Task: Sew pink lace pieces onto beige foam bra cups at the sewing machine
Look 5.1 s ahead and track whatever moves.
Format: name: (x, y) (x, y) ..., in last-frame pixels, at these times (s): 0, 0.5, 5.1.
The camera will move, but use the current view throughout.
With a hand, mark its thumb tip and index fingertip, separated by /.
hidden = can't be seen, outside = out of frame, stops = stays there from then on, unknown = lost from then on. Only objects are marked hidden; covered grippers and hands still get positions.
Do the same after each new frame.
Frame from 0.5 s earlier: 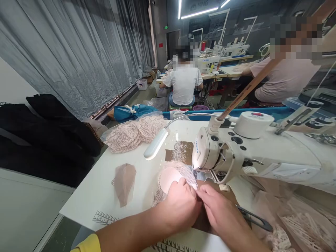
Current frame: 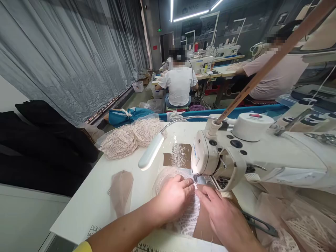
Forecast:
foam bra cup with pink lace: (178, 196) (176, 186) hidden
left hand: (192, 196)/(198, 189) (188, 188)/(196, 181) outside

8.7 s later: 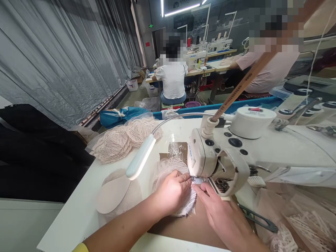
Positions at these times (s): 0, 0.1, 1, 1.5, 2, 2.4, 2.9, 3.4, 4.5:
foam bra cup with pink lace: (176, 185) (175, 186) (173, 203) (185, 233) (181, 223) (174, 206) (171, 203) (171, 200) (171, 200)
left hand: (190, 187)/(191, 189) (189, 187)/(191, 186) (177, 215)/(188, 211) (191, 213)/(194, 206) (187, 202)/(194, 186) (185, 205)/(190, 195) (185, 210)/(183, 212) (194, 223)/(197, 215) (184, 212)/(194, 194)
right hand: (213, 198)/(194, 185) (214, 199)/(194, 185) (210, 200)/(196, 194) (209, 201)/(193, 191) (208, 198)/(194, 187) (211, 199)/(197, 190) (220, 233)/(197, 222) (220, 239)/(196, 222) (222, 231)/(199, 218)

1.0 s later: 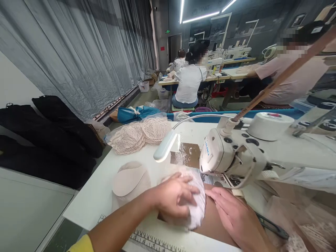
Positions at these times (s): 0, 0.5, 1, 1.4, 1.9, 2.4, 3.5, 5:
foam bra cup with pink lace: (184, 196) (194, 225) (190, 216) (184, 200) (181, 196) (181, 194) (181, 194) (178, 168)
left hand: (187, 207)/(198, 205) (202, 207)/(204, 201) (197, 197)/(205, 184) (195, 199)/(200, 191) (195, 203)/(193, 206) (204, 216)/(207, 210) (194, 206)/(204, 191) (192, 183)/(201, 179)
right hand: (220, 198)/(206, 192) (219, 200)/(203, 189) (218, 198)/(203, 186) (221, 198)/(207, 189) (229, 229)/(206, 217) (228, 236)/(204, 217) (230, 229)/(208, 214) (222, 197)/(204, 184)

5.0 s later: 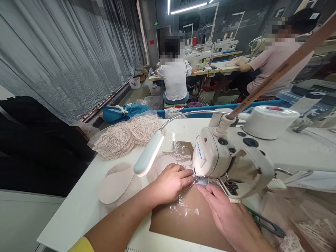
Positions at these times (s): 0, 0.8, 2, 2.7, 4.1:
foam bra cup with pink lace: (171, 170) (170, 176) (177, 204) (177, 203) (177, 191)
left hand: (186, 186)/(195, 180) (185, 185)/(188, 175) (161, 178)/(157, 186) (183, 200)/(183, 189) (183, 187)/(181, 184)
right hand: (216, 198)/(198, 185) (214, 198)/(199, 186) (203, 222)/(194, 219) (208, 213)/(198, 209) (213, 195)/(201, 184)

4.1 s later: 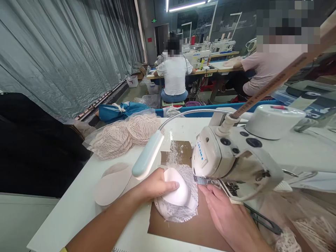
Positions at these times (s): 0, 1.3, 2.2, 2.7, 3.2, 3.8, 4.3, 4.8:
foam bra cup with pink lace: (176, 192) (176, 181) (176, 179) (175, 178) stops
left hand: (183, 188)/(180, 184) (176, 179)/(176, 172) (179, 188)/(182, 191) (193, 198)/(197, 190) (196, 200)/(198, 189) (196, 199)/(198, 192) (190, 202)/(192, 199) (193, 200)/(196, 194)
right hand: (212, 195)/(200, 183) (214, 200)/(196, 188) (211, 201)/(193, 190) (213, 199)/(196, 186) (213, 198)/(198, 183) (212, 198)/(199, 185) (213, 204)/(197, 197) (211, 208)/(192, 199)

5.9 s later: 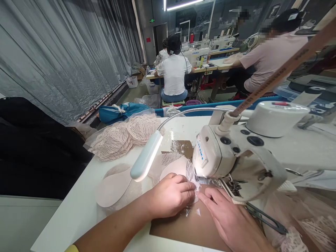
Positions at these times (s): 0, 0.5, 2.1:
foam bra cup with pink lace: (175, 175) (174, 175) (154, 165)
beige foam cup with sheer mesh: (116, 188) (116, 188) outside
left hand: (193, 200)/(196, 195) (191, 192)/(195, 188) (141, 224)/(136, 220)
right hand: (215, 203)/(195, 192) (215, 197)/(197, 184) (210, 209)/(203, 199)

